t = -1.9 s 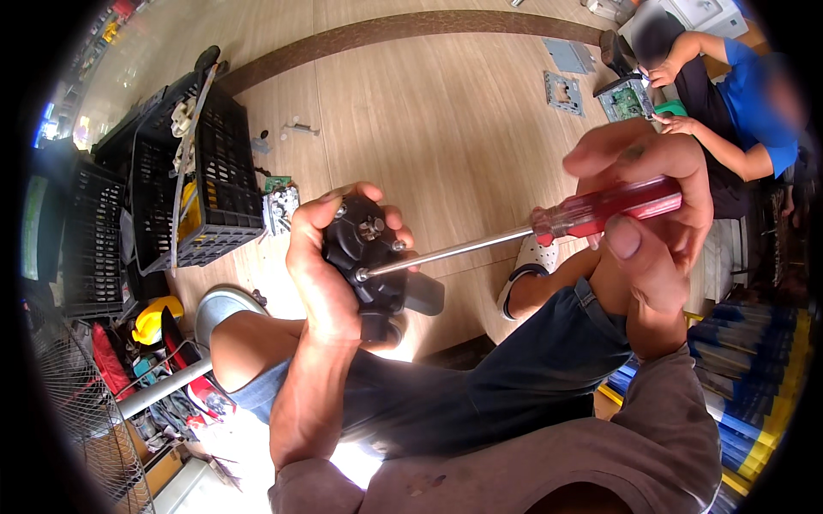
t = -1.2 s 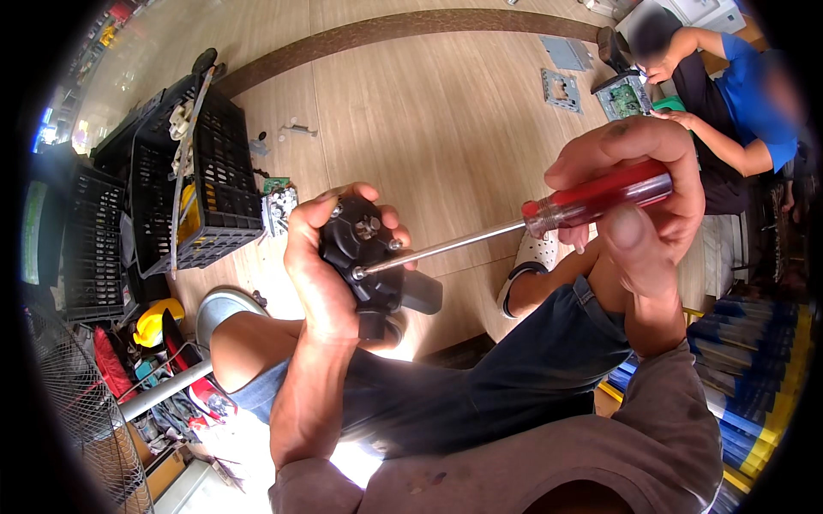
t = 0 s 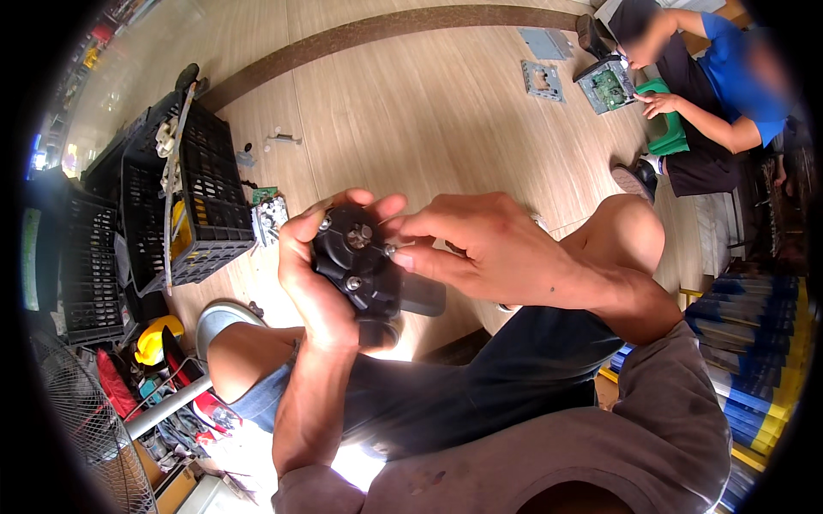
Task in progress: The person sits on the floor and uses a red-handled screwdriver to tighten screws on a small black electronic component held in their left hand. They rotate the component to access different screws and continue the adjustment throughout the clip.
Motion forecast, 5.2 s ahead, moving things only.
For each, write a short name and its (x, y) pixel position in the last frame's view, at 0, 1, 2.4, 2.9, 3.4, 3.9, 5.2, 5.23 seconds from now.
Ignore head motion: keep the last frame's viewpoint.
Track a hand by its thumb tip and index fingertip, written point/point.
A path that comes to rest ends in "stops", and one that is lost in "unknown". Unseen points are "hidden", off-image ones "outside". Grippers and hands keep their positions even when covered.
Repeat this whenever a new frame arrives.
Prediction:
small silver screw: (352, 283) (367, 290) (361, 290) (362, 290) (364, 292) (367, 293) (361, 293) (360, 293)

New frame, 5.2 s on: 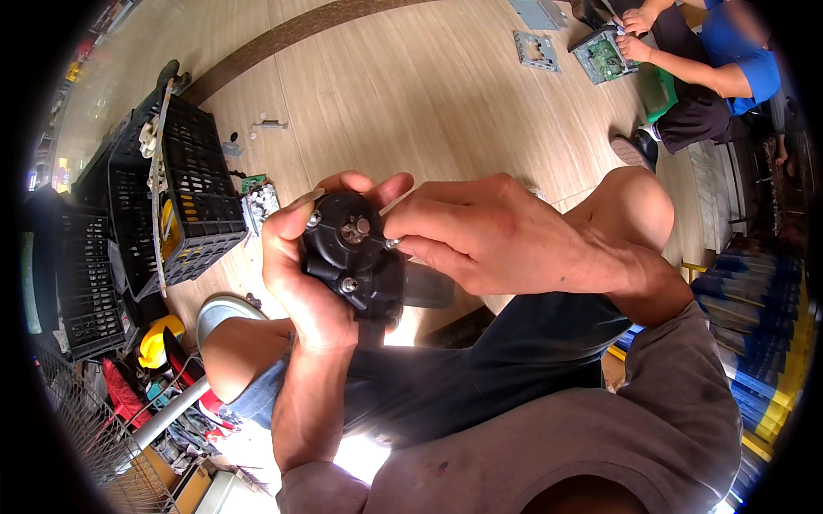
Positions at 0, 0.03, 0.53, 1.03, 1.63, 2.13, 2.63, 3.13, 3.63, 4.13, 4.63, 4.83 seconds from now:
right hand: (411, 249)/(400, 230) (412, 250)/(401, 231) (412, 251)/(402, 230) (414, 251)/(405, 233) (418, 252)/(412, 234) (431, 251)/(412, 234) (431, 242)/(437, 236) (406, 252)/(418, 236) (407, 252)/(403, 231) (406, 244)/(412, 223) (407, 253)/(410, 232) (404, 256)/(407, 230)

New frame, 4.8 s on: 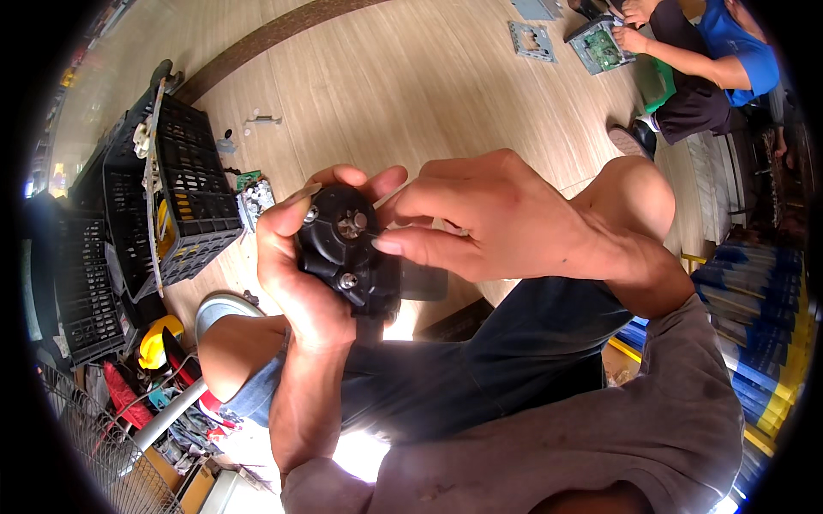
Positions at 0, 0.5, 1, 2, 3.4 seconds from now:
left hand: (283, 201)/(353, 173) (304, 201)/(365, 179) (306, 199)/(369, 176) stops
right hand: (397, 249)/(400, 223) (386, 292)/(385, 269) (399, 282)/(378, 272) (400, 289)/(379, 275) (386, 299)/(365, 279)

